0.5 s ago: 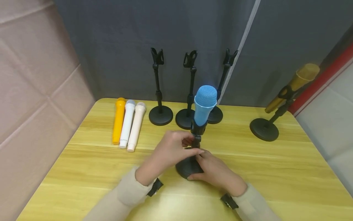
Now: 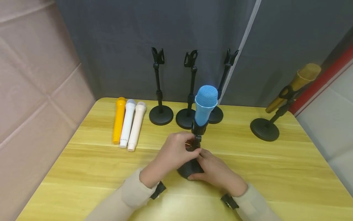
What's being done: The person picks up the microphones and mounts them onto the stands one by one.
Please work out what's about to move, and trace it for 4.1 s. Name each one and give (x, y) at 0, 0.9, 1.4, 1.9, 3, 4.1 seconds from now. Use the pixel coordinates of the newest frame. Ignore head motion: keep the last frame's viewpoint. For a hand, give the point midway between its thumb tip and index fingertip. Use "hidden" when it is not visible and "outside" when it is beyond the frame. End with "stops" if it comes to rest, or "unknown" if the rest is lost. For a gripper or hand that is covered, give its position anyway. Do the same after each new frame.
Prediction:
left hand: (201, 147) (201, 148) (199, 149) (199, 148) (196, 151) (189, 169)

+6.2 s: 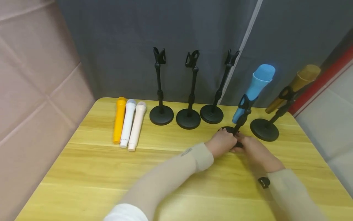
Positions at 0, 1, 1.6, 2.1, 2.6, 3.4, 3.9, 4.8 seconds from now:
blue microphone: (254, 91) (260, 81) stops
black microphone stand: (240, 122) (246, 112) (247, 110) stops
left hand: (232, 146) (241, 135) (240, 131) (239, 130) (237, 141) (192, 143) (143, 138) (108, 120)
right hand: (231, 144) (239, 132) (241, 129) (241, 129) (241, 132) (238, 144) (234, 146) (226, 121)

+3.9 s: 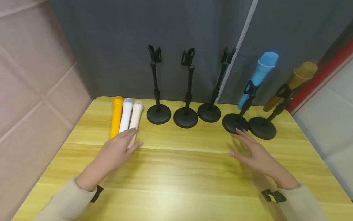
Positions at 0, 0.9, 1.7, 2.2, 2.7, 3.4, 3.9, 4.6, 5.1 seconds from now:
orange microphone: (116, 119) (116, 119) (116, 119) (116, 119) (115, 118) (103, 116) (105, 109) (126, 111) (136, 109)
black microphone stand: (217, 88) (217, 88) (217, 88) (217, 88) (217, 89) (219, 91) (219, 94) (218, 102) (217, 108)
left hand: (140, 137) (104, 120) (109, 119) (114, 119) (116, 120) (106, 118) (108, 108) (128, 107) (141, 106)
right hand: (231, 145) (223, 120) (226, 92) (220, 86) (213, 89) (214, 94) (214, 97) (213, 106) (212, 113)

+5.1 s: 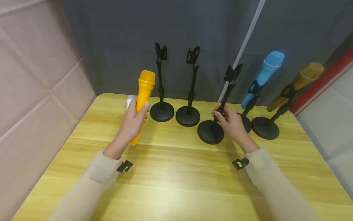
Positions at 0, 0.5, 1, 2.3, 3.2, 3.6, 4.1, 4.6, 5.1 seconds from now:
orange microphone: (141, 106) (156, 101) (170, 96) (204, 86) (203, 88) (202, 89) (203, 91) stops
black microphone stand: (222, 107) (219, 114) (214, 123) (198, 142) stops
left hand: (145, 103) (160, 99) (174, 93) (213, 92) (213, 92) (213, 93) (214, 94) (216, 97) (216, 96)
right hand: (216, 111) (213, 119) (208, 127) (191, 148) stops

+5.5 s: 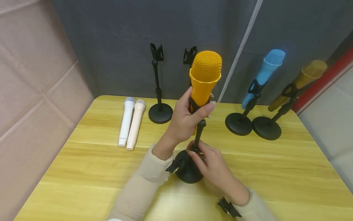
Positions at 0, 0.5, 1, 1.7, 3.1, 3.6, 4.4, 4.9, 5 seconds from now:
left hand: (212, 99) (213, 100) (201, 99) (180, 127) (199, 151) (198, 151) stops
right hand: (188, 151) (188, 152) (188, 155) (189, 170) (187, 168) stops

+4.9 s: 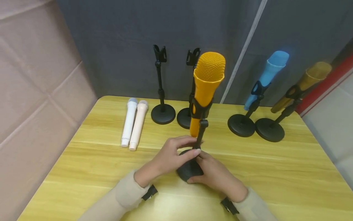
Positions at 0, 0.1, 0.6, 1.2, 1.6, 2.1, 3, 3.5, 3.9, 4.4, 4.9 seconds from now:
orange microphone: (204, 96) (204, 96) (204, 96) (204, 96) (204, 96) (201, 109) (200, 120) stops

